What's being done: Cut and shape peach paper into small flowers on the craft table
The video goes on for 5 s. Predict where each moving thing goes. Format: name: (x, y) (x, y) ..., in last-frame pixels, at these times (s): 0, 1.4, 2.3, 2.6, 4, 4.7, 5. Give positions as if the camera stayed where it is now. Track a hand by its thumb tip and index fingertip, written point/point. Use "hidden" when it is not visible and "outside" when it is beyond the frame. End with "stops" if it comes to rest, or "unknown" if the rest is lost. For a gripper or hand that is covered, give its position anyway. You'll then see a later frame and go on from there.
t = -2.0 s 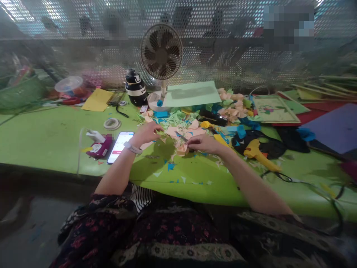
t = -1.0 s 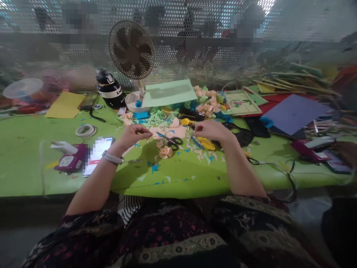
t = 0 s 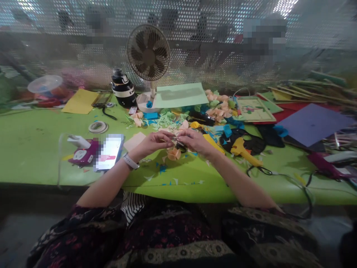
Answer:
slim blue quilling tool: (182, 138) (194, 138) (195, 136) (194, 133) (194, 134) (187, 138) (188, 136)
left hand: (173, 146)/(173, 146) (166, 136)/(170, 142) (165, 136)/(170, 137) (168, 138)/(171, 137) (168, 140)/(172, 137) (169, 140)/(173, 133) (173, 147)/(174, 137)
right hand: (177, 138)/(179, 139) (181, 134)/(178, 134) (182, 133)/(181, 135) (183, 131)/(184, 134) (184, 133)/(186, 130) (175, 138)/(176, 141) (178, 134)/(181, 140)

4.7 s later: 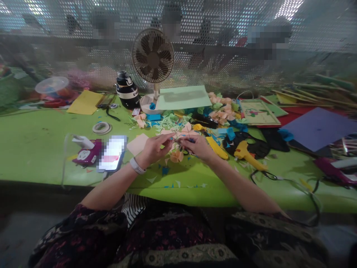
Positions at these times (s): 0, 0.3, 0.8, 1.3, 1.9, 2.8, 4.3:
thin peach paper strip: (177, 136) (179, 137) (179, 141) (179, 137) (180, 138) (176, 140) (177, 143)
slim blue quilling tool: (190, 140) (192, 138) (190, 139) (197, 139) (192, 138) (184, 143) (182, 146)
left hand: (172, 142)/(176, 135) (176, 149)/(177, 139) (173, 148)/(178, 145) (177, 140)/(175, 142) (178, 144)/(179, 143) (176, 139)/(176, 139) (177, 142)/(176, 145)
right hand: (178, 140)/(178, 143) (181, 136)/(184, 142) (181, 138)/(186, 149) (192, 126)/(187, 135) (182, 134)/(185, 139) (177, 141)/(179, 148) (176, 145)/(178, 155)

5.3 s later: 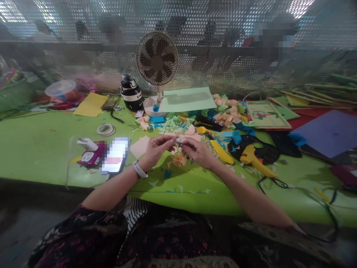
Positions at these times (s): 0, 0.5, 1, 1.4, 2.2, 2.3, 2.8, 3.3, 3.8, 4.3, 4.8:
right hand: (180, 146)/(180, 149) (180, 146)/(179, 147) (180, 147)/(179, 147) (180, 147)/(178, 147) (179, 148)/(176, 146) stops

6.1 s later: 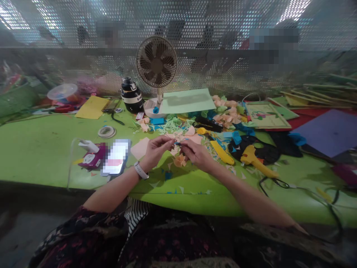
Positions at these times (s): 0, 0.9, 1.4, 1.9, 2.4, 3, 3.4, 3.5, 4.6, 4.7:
thin peach paper strip: (175, 141) (176, 142) (166, 134) (175, 149) (177, 151) (182, 144) stops
slim blue quilling tool: (181, 145) (182, 146) (179, 144) (193, 140) (191, 153) (197, 141) (195, 141) (195, 141) (190, 148) (190, 148)
left hand: (174, 142)/(173, 142) (176, 143)/(175, 143) (166, 132)/(164, 136) (176, 152)/(173, 154) (175, 146)/(176, 151) (181, 149)/(180, 150) (179, 144)/(179, 146) (178, 144)/(178, 145) (180, 146)/(178, 148) (179, 146)/(177, 149)
right hand: (180, 148)/(177, 147) (180, 148)/(177, 148) (181, 148)/(178, 149) (190, 144)/(186, 140) (179, 158)/(180, 158) (187, 139)/(188, 141) (190, 136)/(185, 144) (191, 135)/(185, 145) (182, 146)/(190, 157) (182, 146)/(192, 157)

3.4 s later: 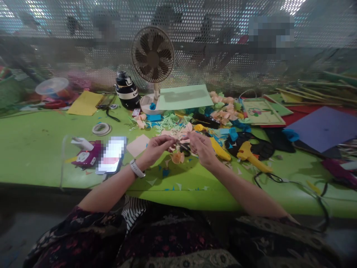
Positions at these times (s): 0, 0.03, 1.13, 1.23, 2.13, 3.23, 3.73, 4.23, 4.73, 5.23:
slim blue quilling tool: (193, 138) (193, 138) (188, 145) (187, 145) (185, 146) (185, 144) (185, 145) (184, 145) (182, 144) (181, 142)
right hand: (188, 132)/(183, 141) (189, 132)/(183, 142) (179, 143)/(188, 154) (180, 143)/(190, 154) (181, 146)/(180, 156) (179, 145)/(176, 146) (179, 144)/(176, 143) (176, 149)/(175, 145) (177, 146)/(175, 145) (177, 145)/(174, 144)

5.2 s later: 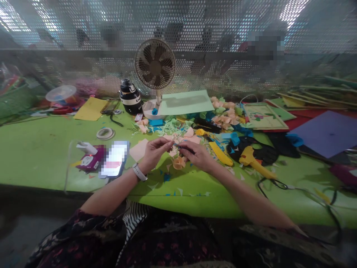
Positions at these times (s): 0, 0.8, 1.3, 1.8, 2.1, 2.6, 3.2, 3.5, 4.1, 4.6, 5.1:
thin peach paper strip: (174, 142) (175, 143) (174, 143) (171, 140) (169, 139) (170, 140) (169, 138) (173, 143) (178, 148) (179, 149) (175, 145)
slim blue quilling tool: (182, 147) (182, 147) (182, 146) (179, 147) (179, 146) (181, 148) (195, 141) (200, 145) hidden hidden hidden
left hand: (173, 144)/(172, 145) (173, 144)/(173, 143) (173, 145)/(173, 143) (170, 141)/(168, 142) (169, 140)/(167, 141) (170, 141)/(168, 142) (169, 139)/(168, 140) (175, 145)/(173, 146) (177, 153)/(179, 152) (177, 154)/(181, 151) (170, 147)/(174, 144)
right hand: (178, 150)/(175, 148) (179, 148)/(175, 150) (180, 148)/(177, 149) (180, 148)/(179, 151) (181, 148)/(180, 151) (180, 151)/(180, 151) (193, 144)/(193, 144) (201, 146)/(201, 147) (181, 152)/(177, 148) (182, 152)/(178, 149) (184, 152)/(181, 153)

